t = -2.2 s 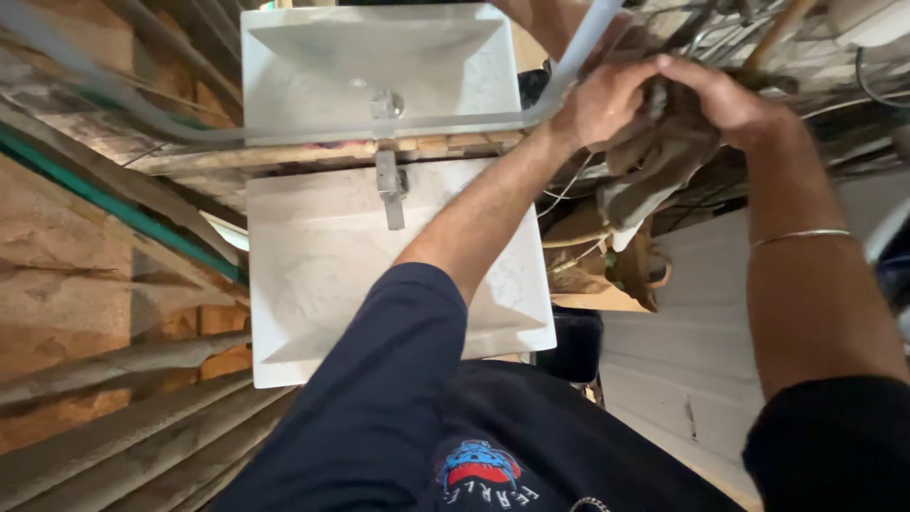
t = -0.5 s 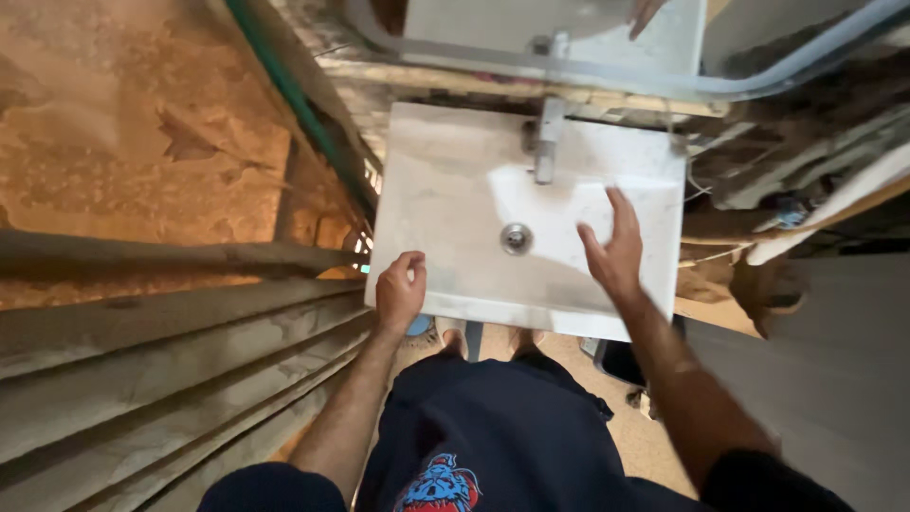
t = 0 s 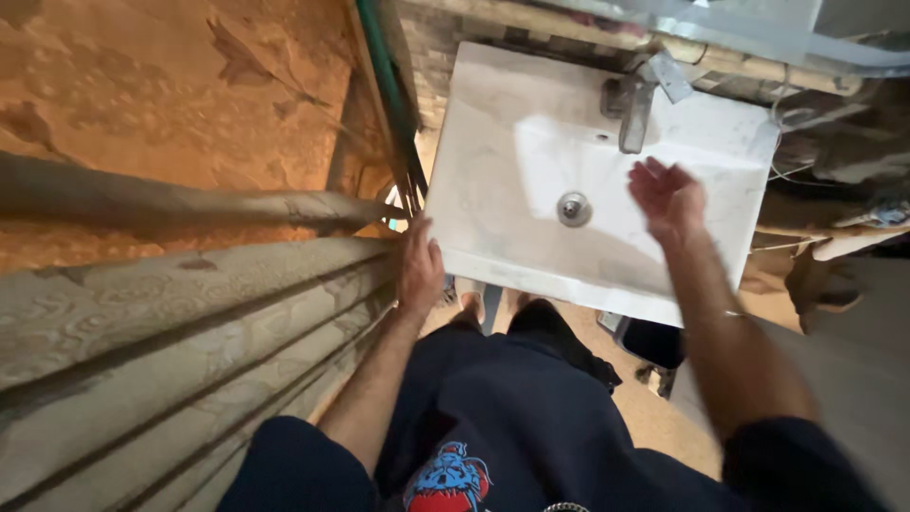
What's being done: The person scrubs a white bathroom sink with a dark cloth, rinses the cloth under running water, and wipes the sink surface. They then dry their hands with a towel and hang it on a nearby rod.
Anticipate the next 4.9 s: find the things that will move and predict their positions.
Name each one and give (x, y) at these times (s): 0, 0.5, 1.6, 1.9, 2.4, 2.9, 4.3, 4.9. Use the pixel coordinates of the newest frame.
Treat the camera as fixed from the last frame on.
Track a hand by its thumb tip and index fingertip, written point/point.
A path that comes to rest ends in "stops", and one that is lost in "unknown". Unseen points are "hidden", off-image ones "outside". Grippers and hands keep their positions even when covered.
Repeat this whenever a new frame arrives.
left hand: (436, 237)/(431, 217) (425, 222)/(422, 207) (587, 163)/(604, 165) (599, 172)/(611, 176) (459, 174)/(479, 168) (527, 170)/(543, 169) (430, 208)/(424, 189) (429, 212)/(418, 192)
right hand: (669, 158)/(649, 155) (533, 203)/(519, 195) (615, 177)/(610, 164) (622, 187)/(620, 176) (531, 157)/(509, 158) (598, 175)/(592, 165) (586, 175)/(593, 176) (567, 211)/(551, 221)

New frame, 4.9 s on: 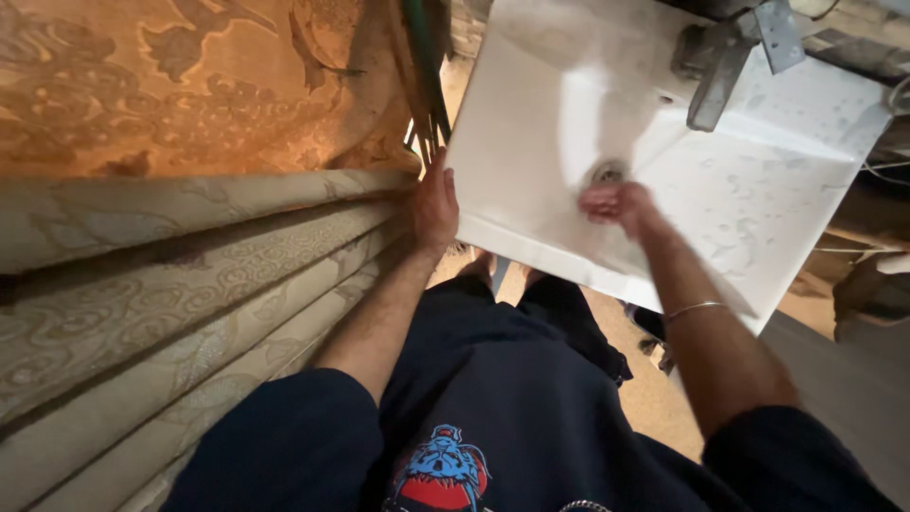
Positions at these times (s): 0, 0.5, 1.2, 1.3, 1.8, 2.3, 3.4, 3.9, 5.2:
green plastic pole: (422, 50) (422, 50) (422, 50) (422, 50) (422, 50) (422, 50) (422, 50) outside outside
thin wooden stick: (396, 13) (396, 13) (396, 13) (396, 13) (396, 13) (396, 13) (396, 13) outside outside
left hand: (452, 173)/(442, 149) (450, 171)/(442, 147) (453, 174)/(444, 148) (454, 173)/(446, 148) (456, 171)/(447, 144) (456, 172)/(449, 143) outside outside (417, 16)/(411, 12)
right hand: (608, 182)/(588, 192) (582, 174)/(565, 179) (663, 161)/(666, 157) (663, 165)/(664, 163) (668, 42)/(668, 33) (682, 135)/(683, 125) (562, 100)/(541, 86) outside outside

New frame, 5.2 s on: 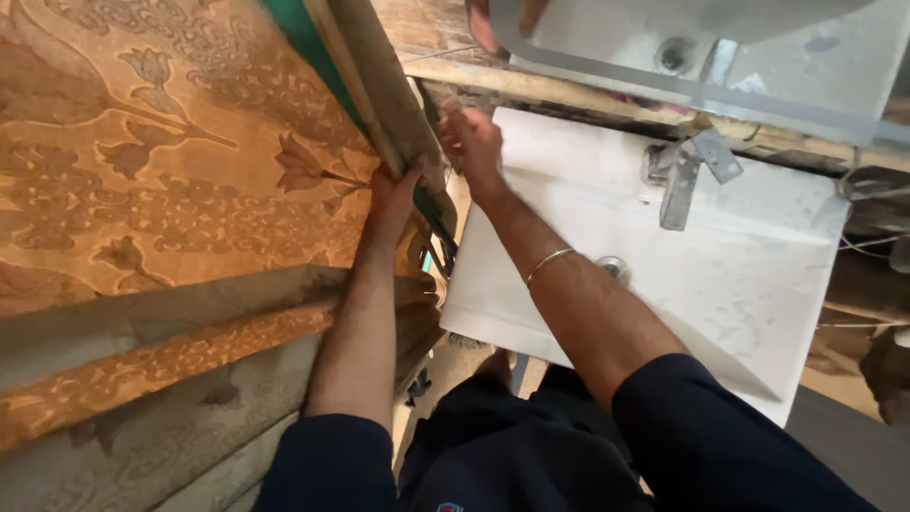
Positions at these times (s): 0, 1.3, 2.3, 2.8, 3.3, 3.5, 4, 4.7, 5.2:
green plastic pole: (341, 88) (238, 280) (389, 93) (437, 84) (432, 72) (433, 74) (412, 91) (417, 80) (453, 77)
thin wooden stick: (355, 85) hidden (416, 81) (402, 73) (405, 69) (401, 68) hidden hidden (411, 69)
blue mop handle with white tip: hidden (452, 159) (445, 164) (464, 166) (433, 201) (432, 204) (429, 212) (435, 217) (446, 191)
beige patterned curtain: (387, 78) (342, 110) (335, 70) (337, 40) (337, 40) (337, 40) (337, 40) (337, 40) (471, 59)
left hand: (426, 161)/(422, 157) (444, 241)/(420, 234) (454, 221)/(421, 171) (436, 194)/(428, 161) (432, 183)/(433, 168) (434, 176)/(431, 161) (431, 153)/(427, 136) (445, 191)/(424, 170) (472, 163)/(446, 142)
right hand: (432, 123)/(436, 120) (440, 138)/(458, 117) (431, 163)/(443, 153) (445, 159)/(448, 146) (401, 193)/(428, 175) (412, 190)/(432, 171) (412, 213)/(430, 179) (414, 185)/(412, 148) (491, 120)/(465, 102)

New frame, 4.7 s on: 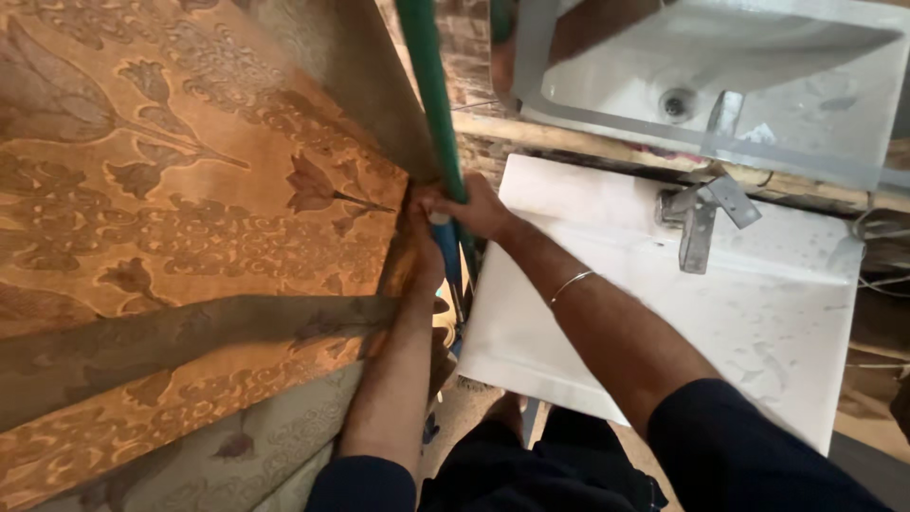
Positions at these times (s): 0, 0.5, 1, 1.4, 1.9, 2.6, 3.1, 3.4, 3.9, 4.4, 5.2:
green plastic pole: (434, 107) (466, 110) (445, 99) (443, 107) (433, 98) (336, 59) (383, 95) (396, 105) (392, 75) (399, 62) (436, 127)
thin wooden stick: hidden (423, 105) (413, 102) (404, 100) (396, 98) (365, 46) (399, 102) (403, 117) (401, 87) (413, 75) (459, 146)
blue mop handle with white tip: (446, 242) (458, 217) (450, 169) (442, 187) (443, 153) (428, 164) hidden hidden hidden hidden hidden
beige patterned curtain: (348, 78) (487, 89) (487, 102) (386, 64) (386, 64) (421, 42) (491, 112) (461, 139) (470, 134) (454, 116) (547, 150)
left hand: (457, 216)/(437, 194) (486, 190)/(460, 167) (473, 154)/(427, 148) (465, 191)/(416, 174) (477, 160)/(441, 133) (431, 162)/(415, 155) (443, 154)/(430, 145) (445, 149)/(436, 145) (449, 155)/(435, 150) (465, 167)/(446, 162) (489, 223)/(449, 205)
right hand: (426, 209)/(426, 173) (506, 148)/(481, 129) (505, 178)/(506, 158) (516, 223)/(518, 208) (503, 146)/(490, 113) (497, 132)/(496, 115) (567, 179)/(560, 170) (490, 226)/(499, 219) (514, 221)/(522, 215) (472, 240)/(471, 220) (588, 230)/(612, 223)

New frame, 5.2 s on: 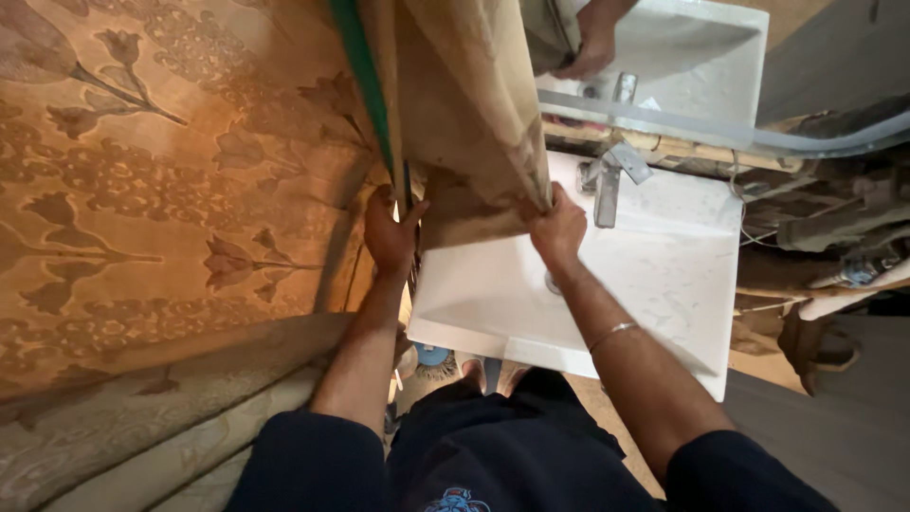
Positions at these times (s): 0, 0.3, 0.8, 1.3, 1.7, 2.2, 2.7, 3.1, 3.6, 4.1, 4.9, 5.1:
green plastic pole: (370, 92) (372, 111) stops
thin wooden stick: (390, 92) (354, 81) stops
beige patterned curtain: (469, 121) (466, 122) (437, 111) (415, 125) (416, 119) (447, 129) (426, 100) (428, 101) (424, 110) (418, 92) (415, 104) (419, 111)
left hand: (426, 202)/(387, 188) (491, 244)/(461, 213) (474, 224)/(467, 201) (469, 240)/(459, 221) (477, 246)/(469, 231) (457, 245)/(450, 227) (437, 133)/(424, 106) (445, 137)/(441, 117) (464, 129)/(449, 116) (456, 119)/(452, 126) (468, 162)/(473, 108) (480, 146)/(478, 113)
right hand: (514, 202)/(534, 196) (514, 208)/(522, 208) (594, 196)/(639, 155) (495, 274)/(523, 213) (473, 260)/(469, 244) (512, 213)/(507, 208) (456, 193)/(472, 147) (464, 181)/(460, 177) (474, 169)/(473, 160) (471, 160)/(489, 105) (478, 140)/(489, 112) (496, 166)/(510, 131)

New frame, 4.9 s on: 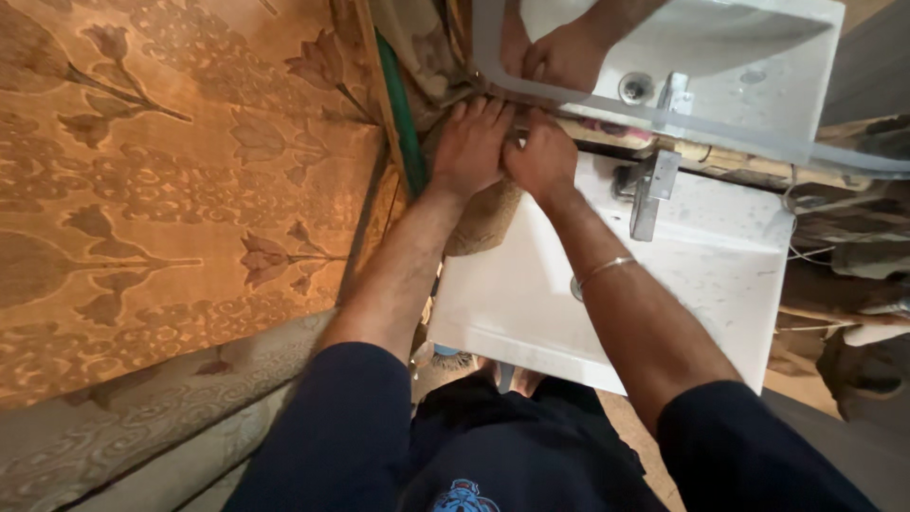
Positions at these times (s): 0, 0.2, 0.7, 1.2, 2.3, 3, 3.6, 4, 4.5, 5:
beige patterned curtain: (448, 102) (451, 108) (453, 106) (446, 95) (451, 117) stops
left hand: (500, 164)/(509, 108) (513, 146)/(514, 111) (506, 152)/(511, 126) (526, 148)/(533, 131) (469, 257)/(460, 218) (475, 284)/(470, 254) (497, 220)/(495, 195) (470, 279)/(454, 247) (466, 283)/(448, 250) (463, 280)/(444, 243)
right hand: (512, 141)/(525, 112) (529, 172)/(547, 136) (515, 161)/(534, 104) (529, 151)/(553, 114) (456, 169)/(467, 169) (571, 278)/(565, 262) (643, 208)/(651, 184) (659, 231)/(659, 218) (628, 246)/(628, 243) (581, 193)/(575, 180)

